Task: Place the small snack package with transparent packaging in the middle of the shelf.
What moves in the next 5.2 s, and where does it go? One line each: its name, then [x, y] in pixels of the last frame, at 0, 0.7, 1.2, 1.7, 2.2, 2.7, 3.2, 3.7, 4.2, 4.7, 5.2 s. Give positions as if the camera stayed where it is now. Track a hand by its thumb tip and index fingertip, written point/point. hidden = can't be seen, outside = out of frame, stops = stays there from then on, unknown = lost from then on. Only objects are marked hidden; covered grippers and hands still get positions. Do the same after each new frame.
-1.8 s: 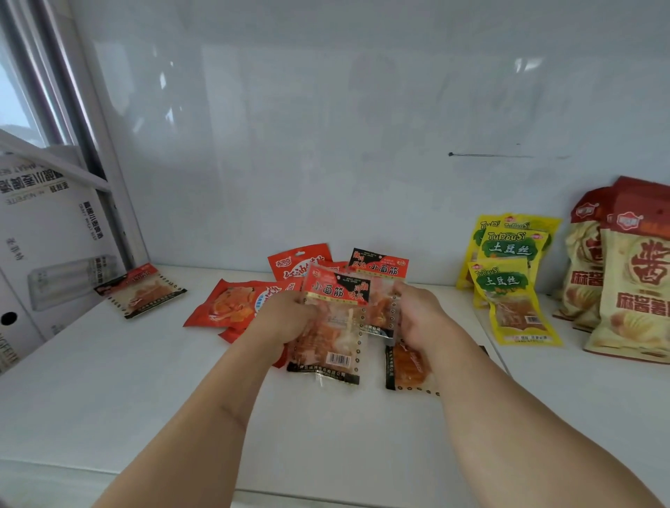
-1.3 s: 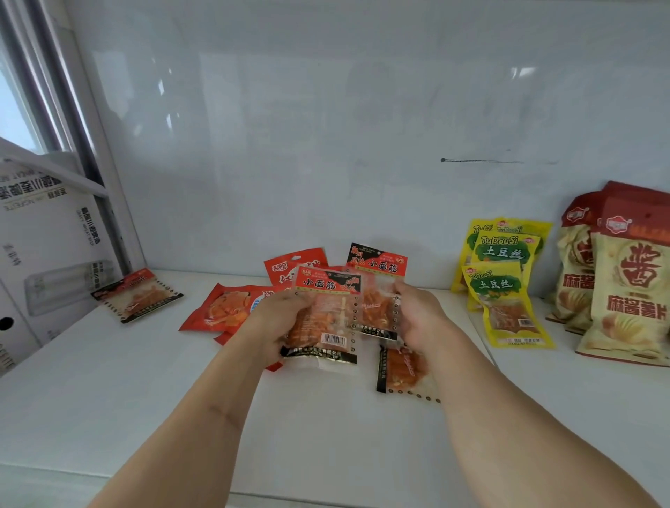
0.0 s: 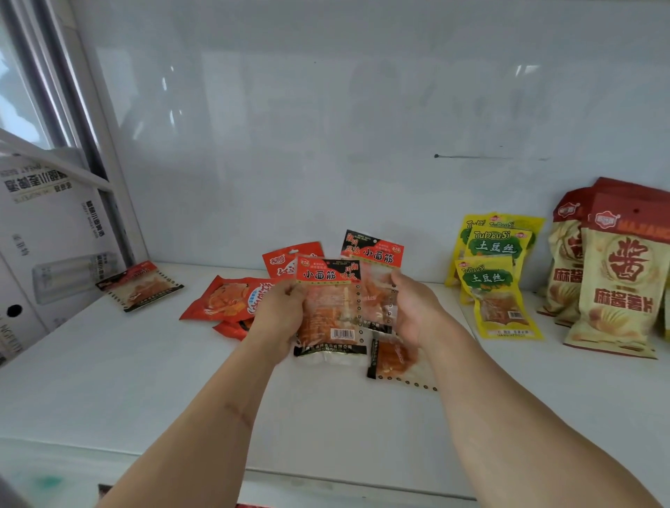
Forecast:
clear snack packet with red-black top: [330, 309] [372, 296] [384, 267] [382, 259] [409, 255] [419, 256] [416, 249] stops
clear snack packet with red-black top: [374, 282] [426, 260] [431, 252] [430, 244] [450, 225] [450, 225] [450, 225] hidden hidden hidden hidden
clear snack packet with red-black top: [139, 286] [139, 286] [139, 286] [139, 286] [139, 286] [139, 286] [139, 286] [139, 286] [139, 286] [139, 286] [164, 287]
left hand: [302, 283]/[312, 285] [346, 267]/[355, 271] [367, 260]/[368, 256] [368, 255]/[371, 249] [393, 250]/[394, 244] [403, 246]/[402, 243] [395, 261]/[389, 270] [382, 273]/[377, 277] [337, 296]/[336, 301] [168, 271]/[155, 272] [157, 281]/[105, 279]
right hand: [389, 272]/[371, 279] [427, 264]/[425, 262] [422, 258]/[421, 251] [420, 247]/[420, 248] [448, 238]/[435, 256] [423, 277]/[432, 275] [420, 274]/[439, 277] [419, 286]/[438, 277] [376, 304]/[379, 301] [244, 281]/[250, 276] [204, 277]/[215, 275]

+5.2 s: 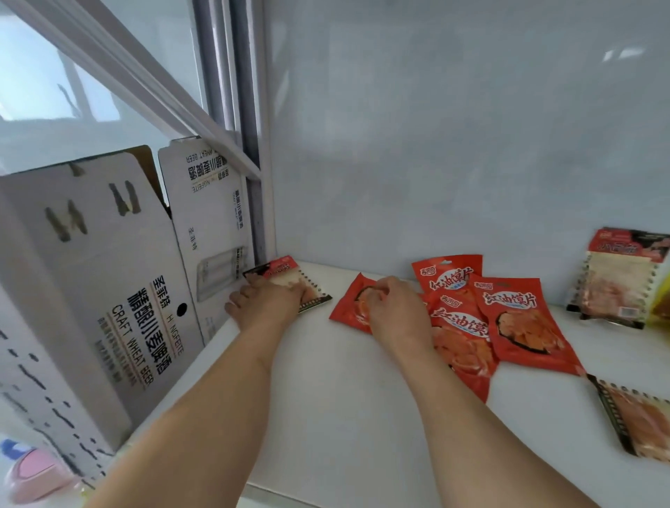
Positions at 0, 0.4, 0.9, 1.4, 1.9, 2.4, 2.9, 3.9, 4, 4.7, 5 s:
clear snack packet with red-black top: [288, 285] [301, 280] [331, 227] [463, 297] [494, 316] [497, 312] [532, 322] [567, 309] [570, 310] [589, 302] [610, 295]
clear snack packet with red-black top: [644, 421] [644, 421] [644, 421] [645, 396] [627, 392] [628, 407] outside [630, 289] [630, 289] [649, 284] [666, 262]
left hand: [301, 283]/[244, 275] [305, 284]/[267, 236] [333, 253]/[334, 241] [487, 312]/[490, 305] [529, 336]/[495, 310] [509, 329]/[518, 317] [558, 341]/[552, 327] [600, 324]/[595, 315] [600, 324]/[596, 315] [599, 309]/[598, 303] [613, 299]/[597, 300]
right hand: [372, 288]/[375, 285] [398, 282]/[401, 271] [522, 329]/[518, 329] outside [633, 405]/outside [611, 419]/[661, 429] outside [648, 298]/[643, 295] [636, 301]/[632, 299] outside/[653, 306] [664, 295]/[648, 296]

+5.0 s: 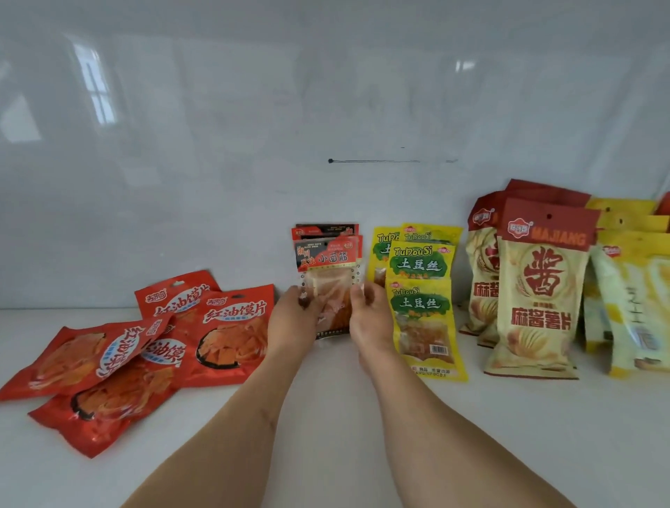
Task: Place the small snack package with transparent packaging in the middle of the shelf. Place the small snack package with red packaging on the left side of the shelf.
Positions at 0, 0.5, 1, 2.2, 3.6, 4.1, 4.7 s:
clear snack packet with red-black top: [330, 288] [331, 276] [332, 279] [294, 293] stops
red snack bag: [228, 335] [228, 335] [228, 335] [205, 339] [172, 365] [155, 377] [199, 319]
red snack bag: [113, 391] [113, 391] [113, 391] [113, 391] [72, 410] [51, 436] [23, 386]
left hand: [318, 294]/[312, 297] [321, 280]/[307, 273] [309, 288]/[297, 288] [174, 338]/[179, 330] [66, 382]/[37, 353] [53, 430]/[4, 419] [13, 399]/[33, 368]
right hand: [355, 282]/[355, 284] [361, 294]/[367, 272] [357, 304]/[371, 284] [230, 328]/[261, 326] [183, 348]/[197, 338] [170, 355]/[178, 346] [214, 313]/[219, 298]

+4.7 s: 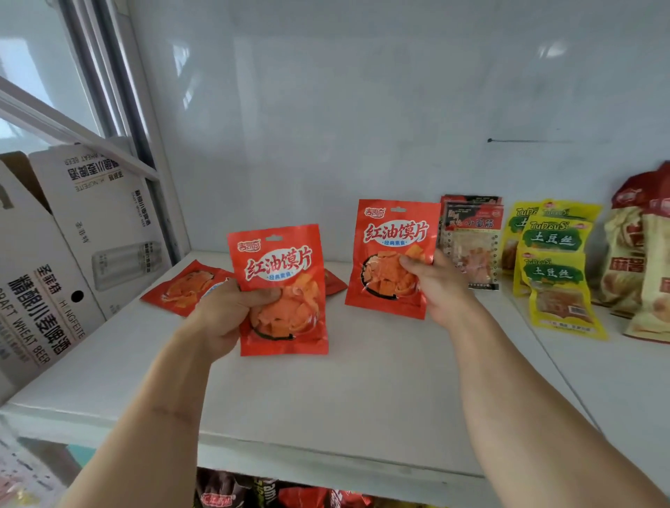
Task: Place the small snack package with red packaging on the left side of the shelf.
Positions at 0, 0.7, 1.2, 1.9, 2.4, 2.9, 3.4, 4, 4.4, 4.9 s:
red snack bag: [393, 258] [386, 234] [394, 235] [412, 229] [351, 217] stops
red snack bag: [280, 290] [333, 242] [346, 237] [377, 233] [383, 237] [383, 235] stops
red snack bag: [332, 282] [332, 282] [332, 282] [332, 282] [332, 282] [332, 282] [332, 282] [292, 274] [290, 276] [303, 283]
red snack bag: [191, 289] [191, 289] [191, 289] [191, 289] [191, 289] [191, 289] [191, 289] [180, 290] [218, 294] [219, 317]
left hand: [284, 295]/[284, 279] [333, 242]/[332, 231] [344, 237]/[343, 227] [373, 231]/[372, 225] [375, 245]/[359, 239] [366, 245]/[355, 237] [346, 257]/[340, 251] [242, 260]/[229, 257] [215, 278]/[212, 283] [228, 311]/[210, 292]
right hand: [396, 257]/[399, 246] [386, 241]/[390, 230] [387, 259]/[391, 239] [395, 252]/[405, 253] [390, 268]/[402, 263] [389, 267]/[409, 260] [384, 276]/[393, 261] [306, 273]/[319, 272] [292, 278]/[321, 275] [283, 289]/[321, 285]

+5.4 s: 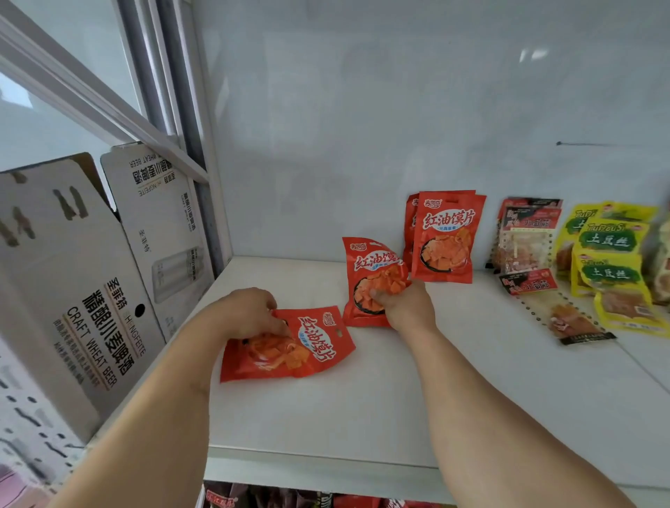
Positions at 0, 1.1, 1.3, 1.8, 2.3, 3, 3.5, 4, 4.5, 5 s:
red snack bag: [377, 282] [484, 253] [489, 250] [472, 235] [490, 235] [489, 225] stops
red snack bag: [285, 344] [394, 271] [406, 275] [407, 264] [426, 256] [444, 246] [443, 247] [446, 266] [454, 286] [487, 304]
left hand: [292, 328]/[274, 309] [387, 273]/[383, 261] [398, 278]/[394, 264] [400, 265]/[396, 254] [415, 253]/[407, 244] [434, 244]/[423, 238] [433, 246]/[420, 243] [428, 251]/[408, 251] [420, 255]/[404, 256] [487, 267]/[479, 265]
right hand: [368, 288]/[400, 282] [456, 271]/[459, 257] [454, 268]/[462, 259] [448, 252]/[456, 259] [475, 254]/[466, 267] [456, 258]/[458, 262] [456, 264]/[468, 266] [468, 272]/[474, 271] [471, 289]/[476, 286] [525, 292]/[521, 286]

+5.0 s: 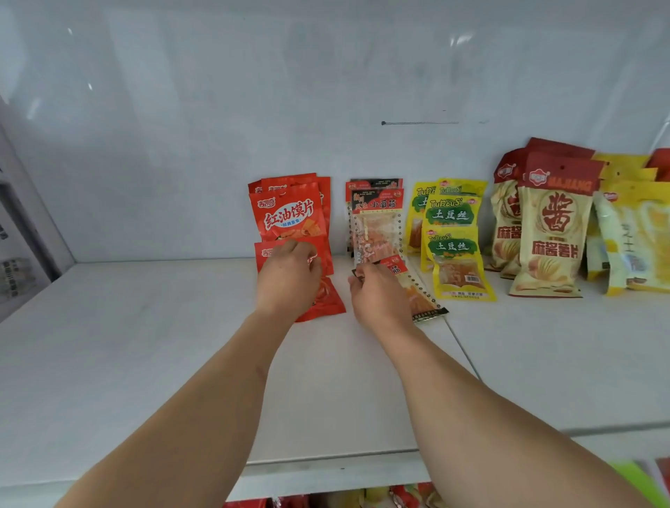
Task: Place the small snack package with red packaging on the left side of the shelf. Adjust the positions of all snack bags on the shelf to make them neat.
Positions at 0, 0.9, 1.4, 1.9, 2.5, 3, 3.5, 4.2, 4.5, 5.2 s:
clear snack packet with red-black top: [410, 292] [410, 292] [410, 292] [410, 292] [410, 292] [410, 292] [410, 292] [410, 292] [404, 296] [404, 264]
red snack bag: [317, 289] [299, 279] [293, 254] [293, 237] stops
left hand: [312, 252]/[310, 250] [277, 255]/[262, 249] [255, 235]/[257, 227] [267, 214]/[256, 218] [281, 215]/[264, 214] [280, 217]/[264, 216] [270, 220]/[251, 222] [342, 268]/[338, 270] [362, 268]/[359, 270] [353, 243]/[350, 241]
right hand: [353, 273]/[358, 267] [316, 274]/[333, 265] [299, 253]/[332, 239] [291, 254]/[329, 241] [290, 252]/[322, 247] [285, 254]/[321, 247] [286, 262]/[322, 250] [397, 285]/[405, 285] [404, 293]/[426, 287] [402, 264]/[430, 255]

